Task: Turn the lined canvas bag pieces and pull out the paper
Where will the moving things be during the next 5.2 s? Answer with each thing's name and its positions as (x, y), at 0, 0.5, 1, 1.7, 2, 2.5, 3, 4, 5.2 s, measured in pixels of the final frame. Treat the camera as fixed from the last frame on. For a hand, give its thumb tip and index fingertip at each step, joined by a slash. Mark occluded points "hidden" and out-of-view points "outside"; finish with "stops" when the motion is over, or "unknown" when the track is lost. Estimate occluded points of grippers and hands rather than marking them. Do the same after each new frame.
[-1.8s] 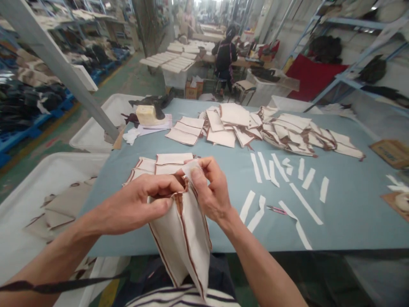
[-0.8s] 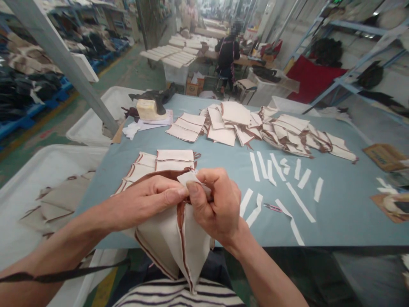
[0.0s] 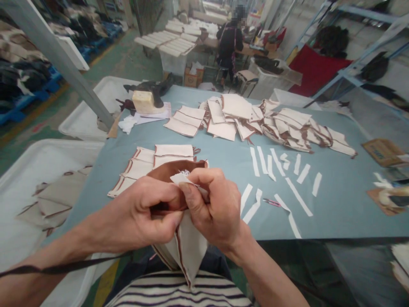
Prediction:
cream canvas bag with brown lining: (182, 230) (180, 222) (192, 225) (187, 229) (188, 224) (188, 228) (199, 231) (198, 232) (193, 236)
white paper strip: (183, 178) (202, 175) (226, 183) (230, 193) (212, 187) (219, 204) (220, 176) (210, 181) (211, 190)
left hand: (174, 207)/(163, 227) (176, 219)/(147, 233) (174, 206)/(170, 201) (185, 197)/(185, 206) (186, 193)/(184, 202) (181, 195)/(179, 204) (190, 203)/(193, 212) (188, 198)/(186, 212) (189, 203)/(192, 216)
right hand: (181, 180)/(181, 186) (199, 171)/(198, 175) (225, 155)/(218, 164) (231, 161)/(230, 168) (209, 187)/(207, 168) (218, 181)/(210, 181) (208, 199)/(198, 188) (209, 192)/(206, 203) (200, 203)/(205, 206)

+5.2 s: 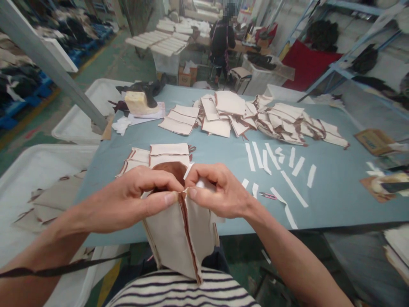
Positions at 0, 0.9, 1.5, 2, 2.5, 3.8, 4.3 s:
cream canvas bag with brown lining: (181, 226) (178, 235) (168, 243) (175, 235) (178, 228) (183, 231) (178, 234)
white paper strip: (198, 182) (204, 190) (195, 194) (199, 194) (202, 190) (208, 200) (207, 197)
left hand: (177, 195)/(181, 208) (183, 196)/(173, 209) (164, 200)/(163, 211) (169, 198)/(180, 208) unknown
right hand: (188, 194)/(193, 197) (187, 201)/(189, 200) (180, 202)/(182, 205) (185, 205)/(187, 207) (191, 200)/(191, 204) (185, 211)/(198, 214) (188, 208)/(200, 209)

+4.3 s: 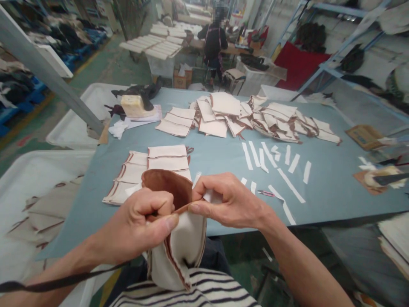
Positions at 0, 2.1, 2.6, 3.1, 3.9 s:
cream canvas bag with brown lining: (179, 232) (201, 204) (194, 210) (213, 203) (202, 227)
white paper strip: (206, 195) hidden hidden (214, 165) (212, 188)
left hand: (181, 217)/(145, 225) (182, 153)/(201, 199) (234, 182)/(205, 199) (201, 195)/(189, 197) (196, 207)/(192, 208)
right hand: (188, 206)/(199, 207) (225, 153)/(221, 171) unknown

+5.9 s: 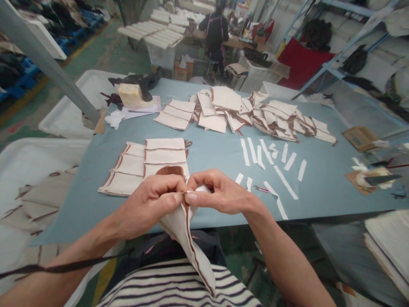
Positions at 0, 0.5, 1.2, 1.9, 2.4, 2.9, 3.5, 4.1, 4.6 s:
cream canvas bag with brown lining: (183, 226) (182, 222) (181, 209) (186, 209) (186, 216) (178, 213) (176, 221) (182, 212) (179, 214)
white paper strip: (202, 188) (199, 184) (203, 168) (188, 182) (188, 188) (194, 185) (190, 187) (193, 194) (197, 207)
left hand: (184, 194)/(179, 210) (185, 202)/(173, 207) (185, 186)/(174, 203) (189, 185)/(186, 197) (187, 188)/(177, 205) (177, 188)/(173, 190) (182, 188)/(181, 200) (176, 197)/(185, 196) (177, 198)/(177, 198)
right hand: (177, 206)/(192, 201) (174, 198)/(189, 198) (196, 169)/(182, 157) (181, 192)/(183, 163) (186, 192)/(187, 191) (188, 185)/(188, 192) (184, 190)/(186, 192) (193, 204)/(188, 211) (200, 208)/(195, 219)

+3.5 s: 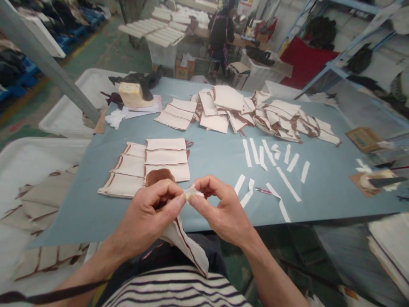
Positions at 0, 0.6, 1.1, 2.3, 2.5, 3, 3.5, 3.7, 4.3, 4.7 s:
cream canvas bag with brown lining: (178, 230) (184, 220) (181, 222) (172, 209) (182, 206) (172, 183) (174, 222) (177, 217) (173, 209) (156, 196)
white paper strip: (193, 194) (196, 201) (200, 216) (189, 224) (221, 220) (209, 178) (200, 176) (198, 167) (193, 171) (177, 197)
left hand: (184, 194)/(183, 206) (177, 204)/(187, 203) (179, 204)/(179, 205) (182, 195)/(187, 209) (176, 180)/(184, 194) (167, 168)/(174, 177) (184, 186)/(183, 174) (192, 184)/(195, 190) (171, 193)/(164, 197) (167, 202)/(163, 212)
right hand: (187, 196)/(189, 198) (197, 213)/(191, 220) (204, 217)/(199, 229) (185, 221)/(199, 232) (214, 211)/(218, 219) (208, 169)/(205, 173) (202, 159)/(201, 161) (197, 155)/(197, 157) (188, 163)/(190, 170) (180, 186)/(183, 196)

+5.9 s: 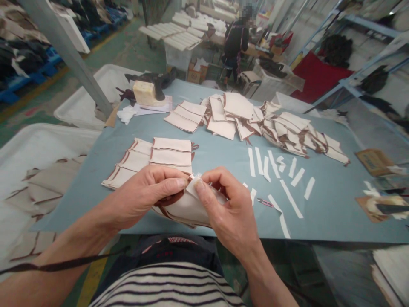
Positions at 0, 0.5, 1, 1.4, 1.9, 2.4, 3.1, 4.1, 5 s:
cream canvas bag with brown lining: (182, 206) (184, 215) (180, 219) (178, 215) (182, 197) (183, 195) (185, 229) (191, 235) (189, 231)
white paper strip: (195, 188) (194, 195) (193, 199) (195, 198) (192, 187) (194, 187) (195, 219) (203, 228) (203, 235)
left hand: (191, 185)/(173, 203) (189, 190)/(173, 208) (188, 197)/(172, 213) (188, 194)/(173, 211) (191, 195)/(189, 195) (189, 193)/(193, 197) (185, 197)/(181, 208) (181, 203)/(187, 203) (177, 193)/(194, 197)
right hand: (198, 182)/(198, 193) (197, 189)/(199, 198) (195, 195)/(198, 202) (194, 193)/(197, 199) (195, 190)/(198, 198) (193, 187)/(198, 193) (185, 194)/(198, 200) (193, 198)/(205, 199) (188, 194)/(195, 200)

